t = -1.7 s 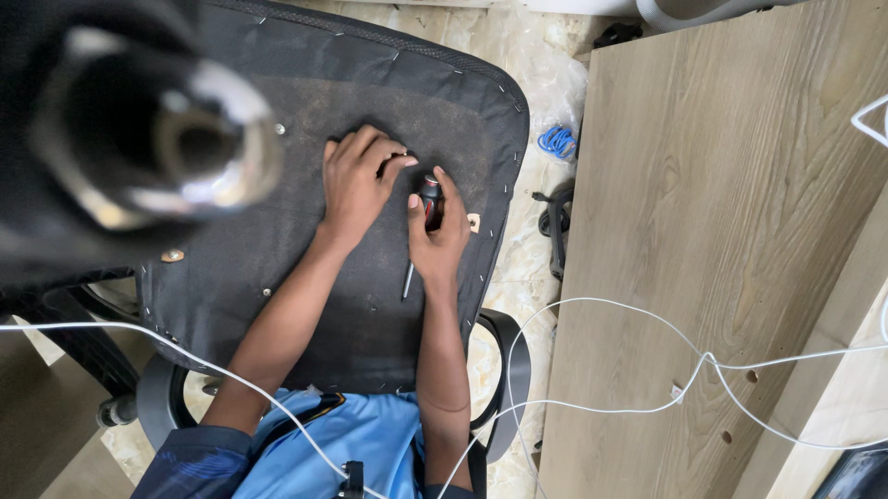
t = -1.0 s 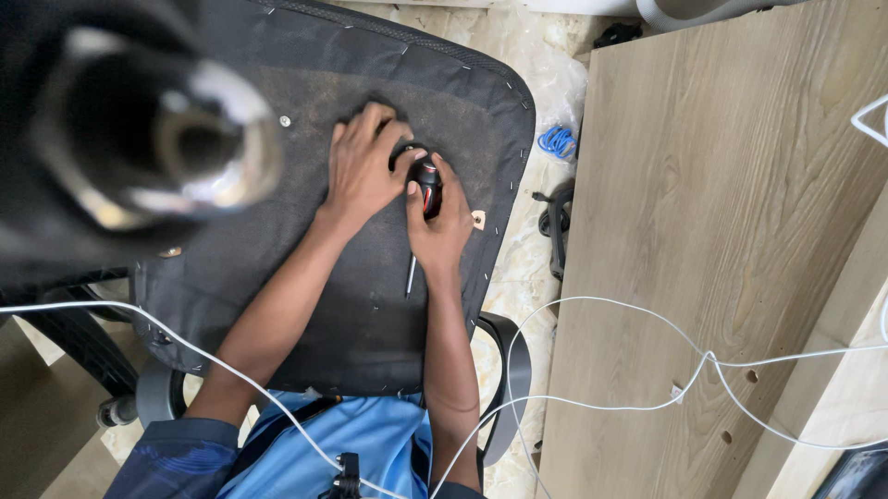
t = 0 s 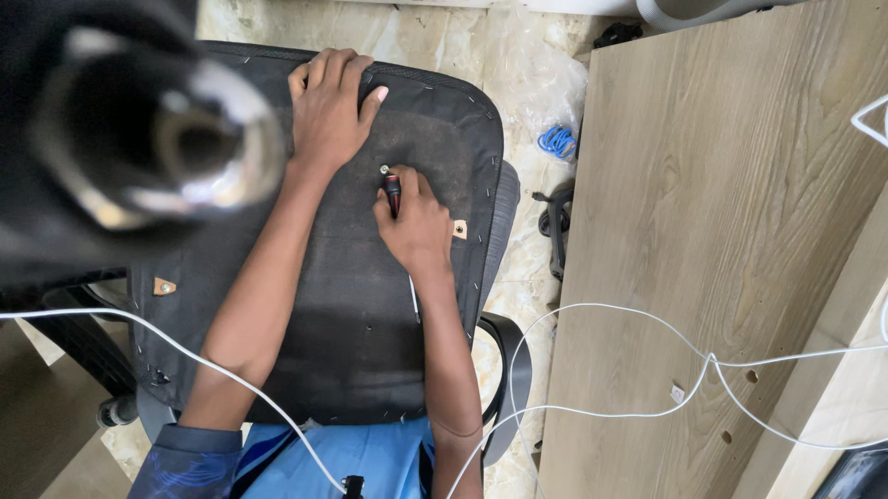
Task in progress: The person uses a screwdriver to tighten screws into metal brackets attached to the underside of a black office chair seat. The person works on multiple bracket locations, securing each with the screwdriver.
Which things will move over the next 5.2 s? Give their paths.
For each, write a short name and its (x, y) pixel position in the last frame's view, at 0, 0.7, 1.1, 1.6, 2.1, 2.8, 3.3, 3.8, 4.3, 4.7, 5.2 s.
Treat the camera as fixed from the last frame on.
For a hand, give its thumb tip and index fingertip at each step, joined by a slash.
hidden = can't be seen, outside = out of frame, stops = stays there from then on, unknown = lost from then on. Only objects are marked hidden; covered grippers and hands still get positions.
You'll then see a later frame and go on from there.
screwdriver with black and red handle: (402, 233) (414, 218) (423, 216) (445, 214) (456, 178) (447, 188) (387, 177) (328, 147) (377, 145) (374, 156) (379, 158)
left hand: (383, 92)/(366, 58) (386, 170)/(383, 162) (394, 171)/(383, 162) (406, 170)/(389, 162) (392, 167)/(375, 159) (361, 168)/(376, 161) (362, 164)/(369, 157) (361, 160)/(351, 142) (365, 163)/(363, 155) (371, 158)/(362, 146) (367, 161)/(360, 148)
right hand: (382, 192)/(396, 170) (411, 175)/(426, 155) (432, 171)/(447, 150) (479, 175)/(488, 157) (502, 182)/(524, 165) (479, 204)/(516, 192) (374, 184)/(396, 165) (324, 166)/(313, 134) (357, 157)/(367, 127) (344, 159)/(362, 142) (353, 166)/(365, 145)

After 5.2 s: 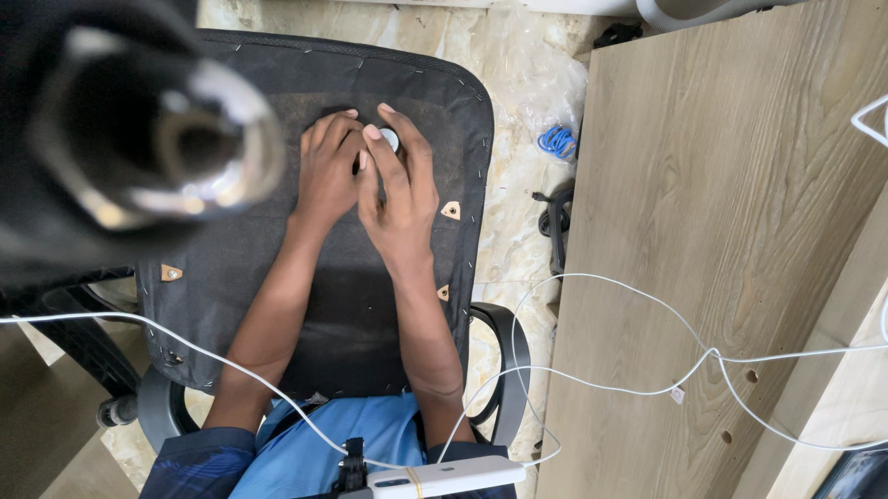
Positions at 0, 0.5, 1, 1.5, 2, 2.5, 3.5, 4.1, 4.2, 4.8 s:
screwdriver with black and red handle: (386, 143) (385, 141) (433, 187) (426, 195) (415, 188) stops
left hand: (374, 152)/(368, 138) (375, 153)/(369, 144) (384, 158)/(375, 149) (387, 159)/(376, 149) (383, 157)/(378, 146) (386, 160)/(375, 146) (385, 156)/(382, 148) (388, 166)/(383, 150) (389, 158)/(383, 147) (391, 167)/(383, 151)
right hand: (360, 151)/(372, 129) (361, 156)/(376, 132) (421, 192)/(460, 170) (443, 164)/(453, 141) (422, 147)/(433, 123) (417, 147)/(426, 123) stops

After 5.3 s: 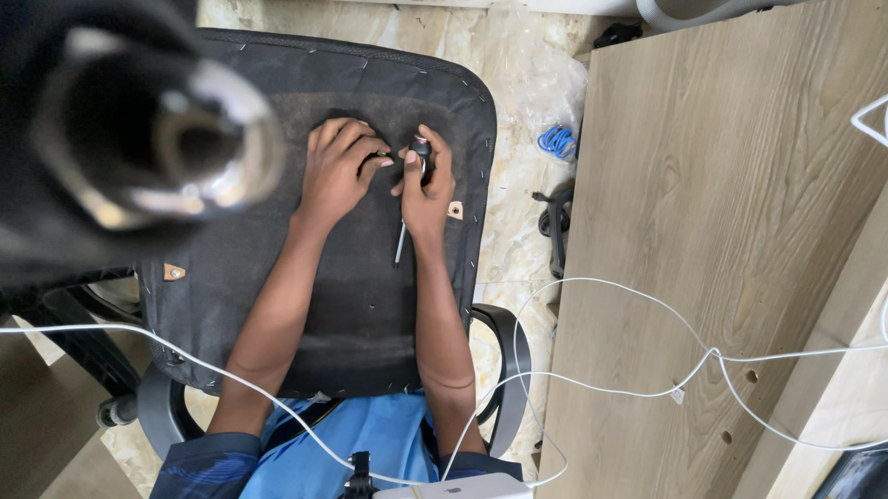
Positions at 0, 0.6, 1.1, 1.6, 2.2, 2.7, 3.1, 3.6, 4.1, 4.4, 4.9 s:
screwdriver with black and red handle: (412, 191) (409, 190) (410, 191) (408, 191) (414, 204) (412, 211) (409, 214) (408, 213) (408, 211) (408, 211) (404, 192)
left hand: (387, 161)/(382, 151) (387, 158)/(378, 151) (383, 165)/(380, 152) (388, 167)/(371, 145) (391, 172)/(377, 159) (386, 178)/(383, 163) (386, 175)/(379, 166) (385, 177)/(376, 164) (386, 184)/(379, 159) (388, 183)/(378, 162) (379, 162)/(380, 146)
right hand: (412, 152)/(422, 127) (406, 149)/(418, 125) (407, 149)/(419, 125) (406, 153)/(418, 127) (413, 168)/(424, 140) (411, 177)/(423, 149) (409, 179)/(420, 151) (406, 179)/(420, 149) (406, 178)/(419, 149) (407, 179)/(419, 149) (401, 154)/(414, 128)

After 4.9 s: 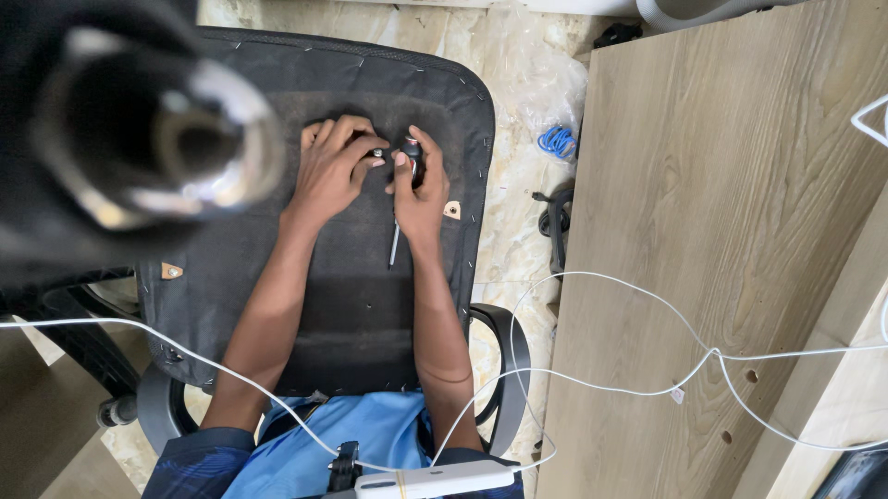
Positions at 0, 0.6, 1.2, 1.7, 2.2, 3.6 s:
small silver screw: (377, 152) (379, 153) (380, 152) (381, 153) (381, 152) (356, 151)
left hand: (378, 162)/(379, 145) (385, 166)/(381, 145) (389, 162)/(377, 148) (386, 168)/(380, 146) (386, 160)/(379, 148) (367, 165)/(355, 150)
right hand: (401, 154)/(413, 128) (401, 154)/(414, 128) (401, 154)/(415, 128) (403, 153)/(417, 127) (402, 154)/(414, 128) (374, 150)/(385, 122)

